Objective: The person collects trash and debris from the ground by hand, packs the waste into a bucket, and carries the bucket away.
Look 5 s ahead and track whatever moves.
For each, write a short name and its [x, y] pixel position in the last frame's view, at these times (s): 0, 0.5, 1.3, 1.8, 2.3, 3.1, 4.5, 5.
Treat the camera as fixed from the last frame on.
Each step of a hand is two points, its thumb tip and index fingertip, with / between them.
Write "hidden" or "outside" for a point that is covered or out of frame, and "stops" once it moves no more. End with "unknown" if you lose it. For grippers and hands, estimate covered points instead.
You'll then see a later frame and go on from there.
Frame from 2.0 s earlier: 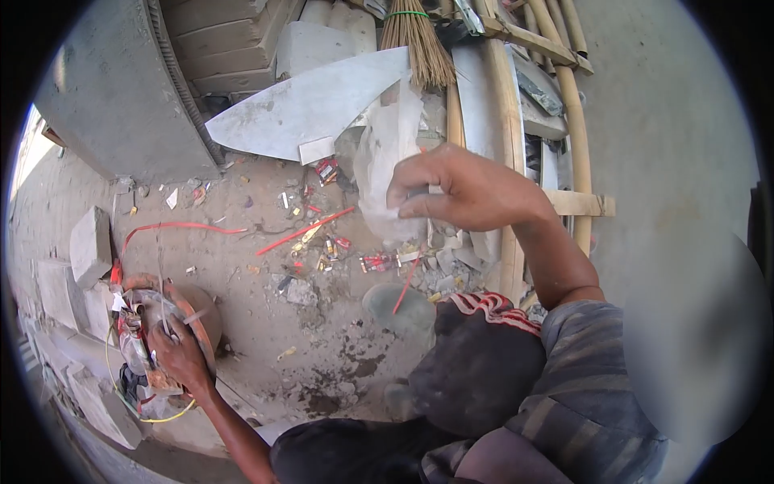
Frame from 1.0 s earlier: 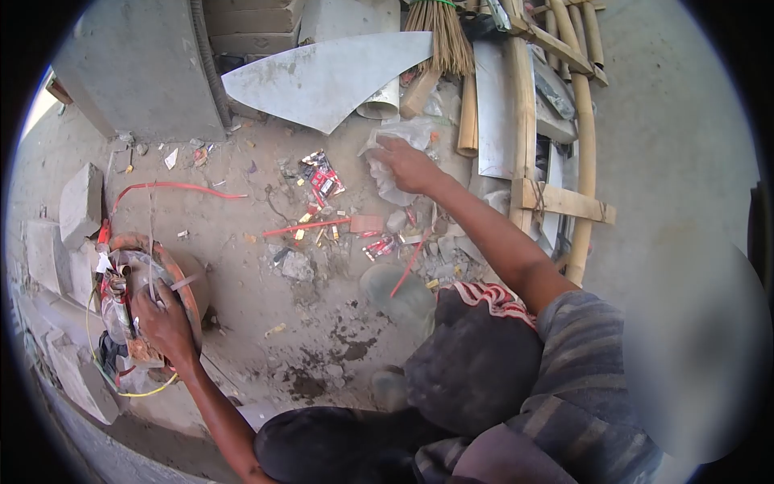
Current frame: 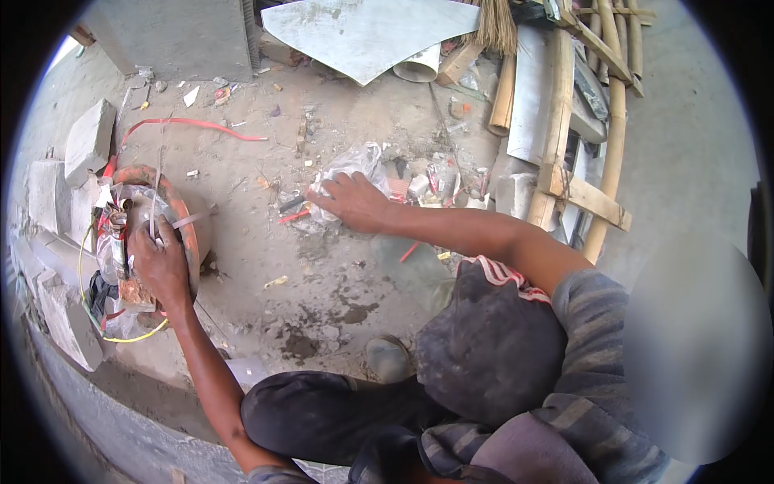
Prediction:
translucent white plastic bag: [351, 175] [94, 198] [144, 185] [140, 190] [142, 191] [139, 199] [137, 202] [135, 174]
short red plastic strap: [302, 213] [45, 157] hidden hidden hidden hidden hidden hidden
handful of dusty scraps: [387, 183] [387, 183] [387, 183] [377, 189] [385, 204] [375, 208] [356, 163] hidden
left hand: [161, 220]/[149, 226] [133, 242]/[137, 235] [143, 217]/[131, 208] [142, 219]/[130, 210] [142, 217]/[125, 213] [146, 220]/[130, 217] [142, 223]/[128, 218] [94, 256]/[85, 261]
right hand: [342, 209]/[312, 191] [102, 199]/[96, 163] [398, 173]/[391, 157] [401, 200]/[372, 194] [391, 209]/[372, 194] [385, 203]/[373, 194] [365, 179]/[354, 163] [191, 213]/[182, 186]

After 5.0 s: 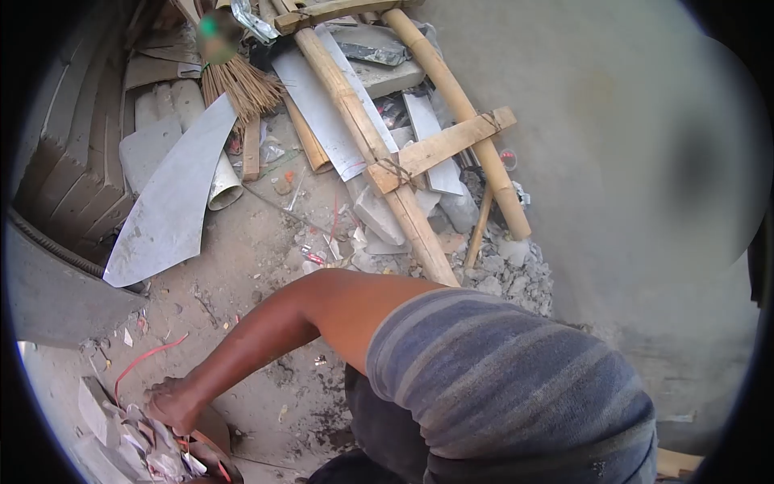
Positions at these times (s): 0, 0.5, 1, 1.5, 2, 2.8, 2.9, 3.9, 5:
bamboo ladder: [345, 15] [345, 15] [353, 8] outside outside outside outside [388, 3] [388, 3]
clear plastic bottle: [458, 209] [458, 209] [458, 209] [458, 209] [458, 209] [458, 209] [458, 209] [492, 196] [255, 310]
left hand: [163, 483]/outside [127, 400]/[110, 417] [414, 284]/[393, 283] [444, 260]/[430, 266] [380, 23]/[359, 55] [410, 131]/[364, 78] [414, 127]/[383, 70] [402, 226]/[354, 219] [250, 268]/[238, 272]
right hand: [186, 423]/[169, 410] [456, 232]/[460, 234] [502, 221]/[507, 198] [521, 215]/[523, 214] [515, 41]/[518, 58] [498, 100]/[503, 88] [504, 93]/[514, 84] [505, 174]/[488, 174] [450, 248]/[427, 244]

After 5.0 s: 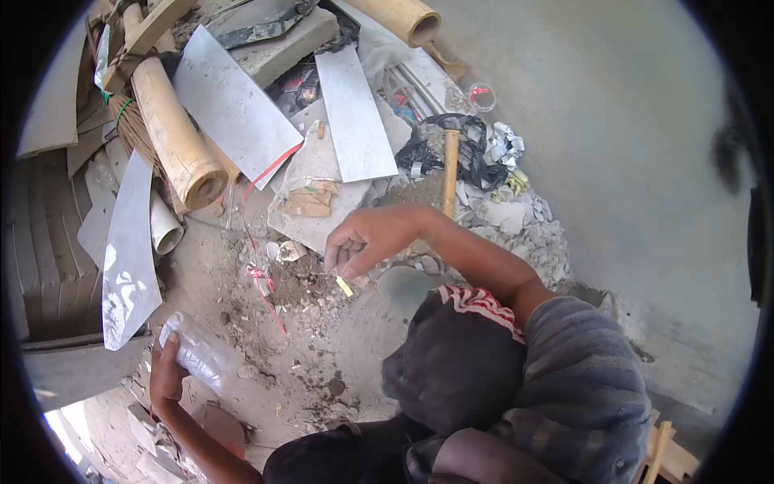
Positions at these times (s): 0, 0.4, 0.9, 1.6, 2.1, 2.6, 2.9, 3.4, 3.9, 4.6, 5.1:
clear plastic bottle: [200, 353] [161, 315] [154, 430] hidden hidden hidden hidden hidden hidden hidden hidden
clear plastic cup with red label: [480, 98] [482, 99] [484, 66] hidden hidden [421, 242] [410, 223] [411, 241] [407, 234] [398, 214] [401, 213]
wooden-handled hammer: [450, 173] [450, 173] [450, 173] [450, 173] [450, 173] [450, 173] [450, 173] [477, 190] [508, 157] [597, 303] [594, 324]
left hand: [172, 333]/[178, 325] [126, 303]/[142, 302] [129, 429]/[130, 448] [195, 461]/[188, 476] [209, 340]/[182, 318] [439, 279]/[417, 203] [436, 234]/[407, 210] [411, 255]/[404, 229] [406, 249]/[400, 221] [406, 229]/[395, 194] [408, 230]/[394, 195]
right hand: [349, 279]/[330, 269] [481, 112]/[495, 95] [481, 73]/[481, 54] [398, 69]/[401, 50] [389, 89]/[383, 72] [440, 246]/[435, 232] [417, 172]/[414, 157] [464, 193]/[469, 190] [492, 162]/[493, 158] [598, 316]/[598, 309] [596, 328]/[597, 324]

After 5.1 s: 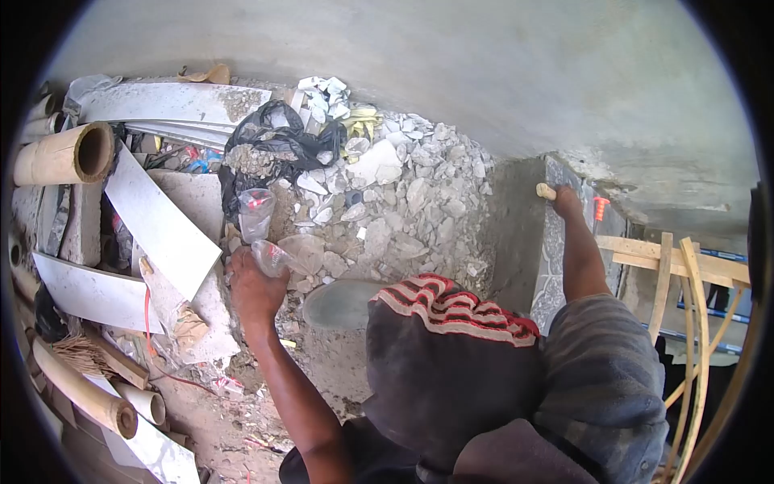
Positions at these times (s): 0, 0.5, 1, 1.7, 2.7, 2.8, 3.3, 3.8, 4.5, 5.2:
clear plastic cup with red label: [269, 257] [282, 256] [287, 254] [273, 283] [262, 276] [260, 276] [285, 276] [287, 265] [323, 310] outside
clear plastic cup with red label: [255, 213] [255, 213] [255, 213] [255, 213] [255, 213] [255, 213] [255, 213] [352, 277] [328, 274] outside
black plastic bag with wrappers: [276, 148] [276, 148] [268, 167] [273, 216] [326, 256] [353, 227] [358, 190] [410, 165] [347, 228] [280, 256]
left hand: [282, 270]/[247, 250] [294, 267]/[259, 250] [307, 263]/[288, 253] [289, 295]/[259, 281] [276, 283]/[255, 274] [280, 285]/[257, 275] [354, 290]/[333, 264] [356, 293]/[336, 268] [338, 311]/[317, 283] outside
right hand: [555, 196]/[554, 191] [334, 149]/[329, 95] [329, 204]/[326, 191] [297, 216]/[287, 208] [341, 245]/[289, 237] [368, 225]/[317, 166] [372, 190]/[350, 135] [426, 177]/[412, 168] [356, 240]/[346, 241] [305, 313]/[301, 314]

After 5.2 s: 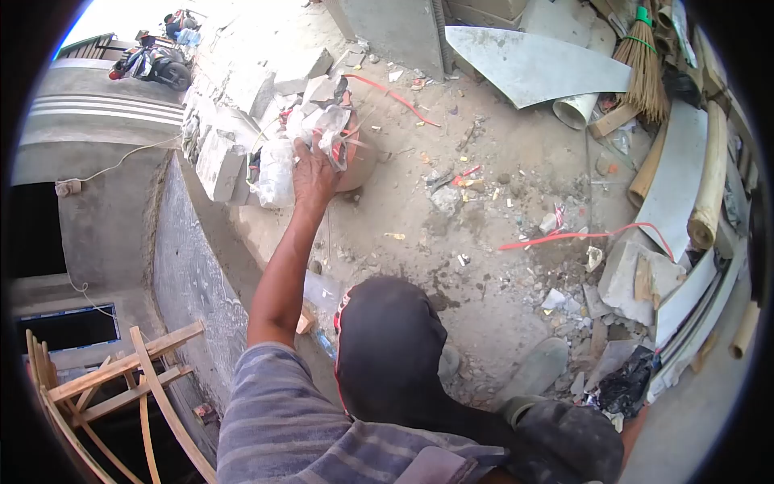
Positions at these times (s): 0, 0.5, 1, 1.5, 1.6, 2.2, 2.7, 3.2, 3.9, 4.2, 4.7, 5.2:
clear plastic cup with red label: [334, 143] [326, 147] [277, 180] hidden hidden hidden hidden hidden hidden hidden hidden hidden
black plastic bag with wrappers: [626, 384] [486, 121] [305, 141] [325, 134] [329, 133] stops
narrow white tile strip: [685, 296] [685, 296] [685, 296] [685, 296] [685, 296] [685, 296] [685, 296] [683, 298] [694, 327] [686, 380] [705, 363] [709, 354]
brown cardboard scrap: [645, 280] [645, 280] [645, 280] [645, 280] [645, 280] [645, 280] [645, 280] [675, 273] [685, 344] [684, 291] [674, 282] [677, 284]
left hand: [340, 163]/[312, 130] [340, 156]/[304, 143] [334, 194]/[310, 179] [306, 170]/[263, 151] [305, 169]/[262, 149] [296, 147]/[244, 137] [623, 302]/[651, 286] [675, 283]/[666, 276] [689, 348]/[680, 351] [691, 301]/[682, 297] [669, 297]/[674, 286] [672, 309]/[686, 293]
right hand: [590, 374]/[584, 363] [468, 125]/[449, 107] [308, 145]/[293, 124] [297, 166]/[301, 141] [295, 167]/[298, 145] [562, 327]/[551, 305] [691, 328]/[691, 322] [707, 296]/[691, 306] [707, 326]/[693, 329] [688, 401]/[679, 407] [703, 386]/[699, 391] [704, 285]/[717, 280]

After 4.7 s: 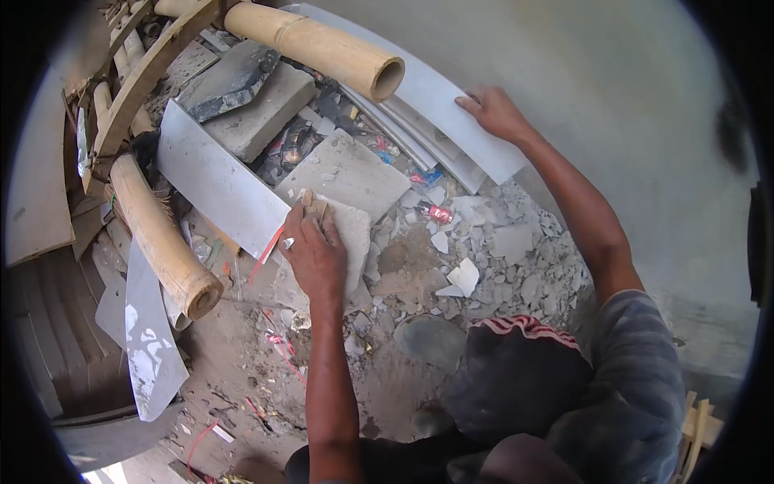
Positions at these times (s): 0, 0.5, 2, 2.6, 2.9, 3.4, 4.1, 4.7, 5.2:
narrow white tile strip: [429, 97] [423, 81] hidden hidden hidden hidden hidden hidden hidden
brown cardboard scrap: [314, 208] [314, 207] [311, 235] [416, 252] hidden hidden hidden hidden hidden
dark foil wrapper: [294, 145] [294, 145] [412, 222] [425, 273] [422, 287] [415, 310] [406, 340] [406, 263] [379, 265]
red and white wrapper: [438, 213] [438, 213] [438, 213] [438, 213] [438, 213] [438, 213] [438, 213] [418, 220] [408, 285]
left hand: [329, 223]/[314, 217] [341, 217]/[321, 196] [317, 228]/[309, 213] [447, 275]/[426, 243] [413, 290]/[413, 279] [425, 289]/[416, 276] [431, 314]/[422, 299] [427, 263]/[404, 253] [412, 261]/[401, 254]
right hand: [457, 100]/[465, 100] [337, 115]/[333, 89] [429, 231]/[421, 221] [440, 263]/[426, 252] [436, 197]/[425, 184] [427, 197]/[423, 184] [432, 193]/[424, 184] [433, 231]/[427, 213] [426, 278]/[424, 267]

